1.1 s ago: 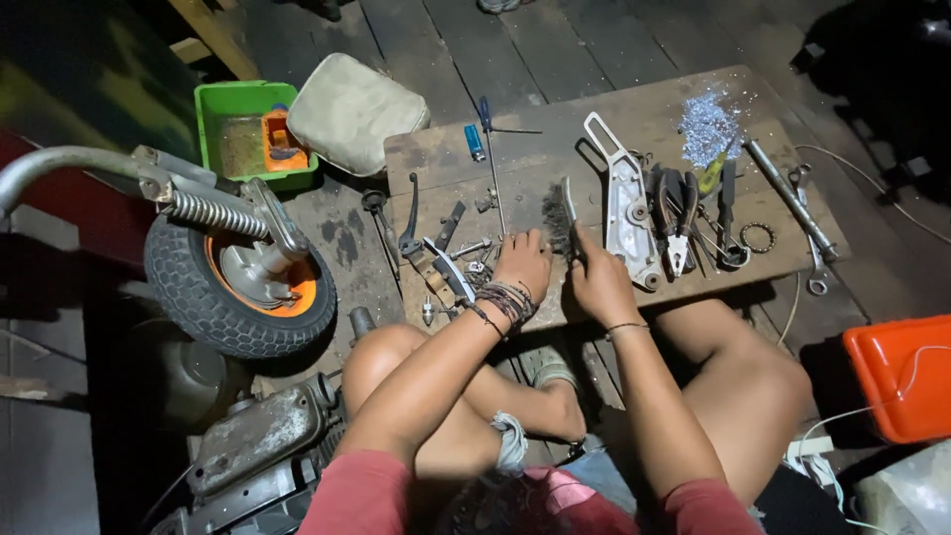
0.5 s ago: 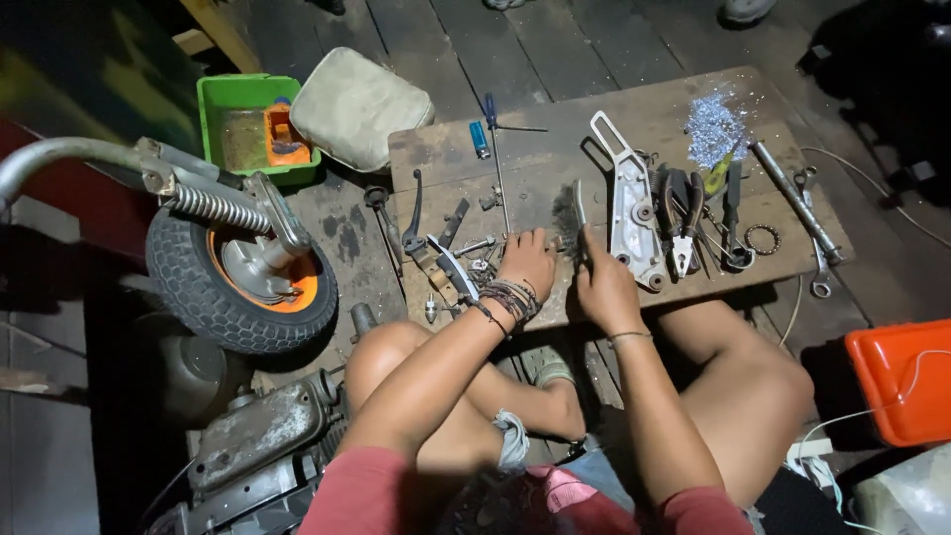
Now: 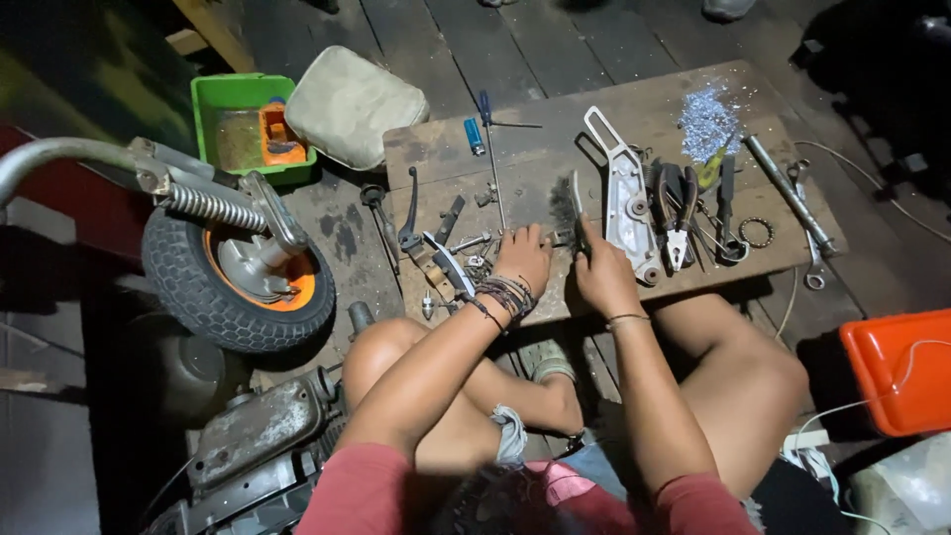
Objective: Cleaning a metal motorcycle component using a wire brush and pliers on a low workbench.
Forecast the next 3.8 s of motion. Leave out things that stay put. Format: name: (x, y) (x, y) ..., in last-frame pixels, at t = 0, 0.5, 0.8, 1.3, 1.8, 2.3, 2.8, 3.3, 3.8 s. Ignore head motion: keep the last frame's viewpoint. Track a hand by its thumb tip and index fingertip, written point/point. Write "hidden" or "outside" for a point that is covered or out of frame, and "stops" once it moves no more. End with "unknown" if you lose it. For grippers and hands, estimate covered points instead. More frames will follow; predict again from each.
wire brush: (572, 213) (574, 215) (576, 236) (570, 226) (575, 220) (574, 218) (574, 216) (581, 226) (582, 224)
right hand: (582, 259)/(585, 219) (589, 265)/(591, 225) (584, 293)/(586, 247) (581, 282)/(583, 237) (588, 275)/(588, 233) (586, 268)/(588, 229) (590, 264)/(590, 223) (593, 273)/(593, 237) (597, 273)/(597, 235)

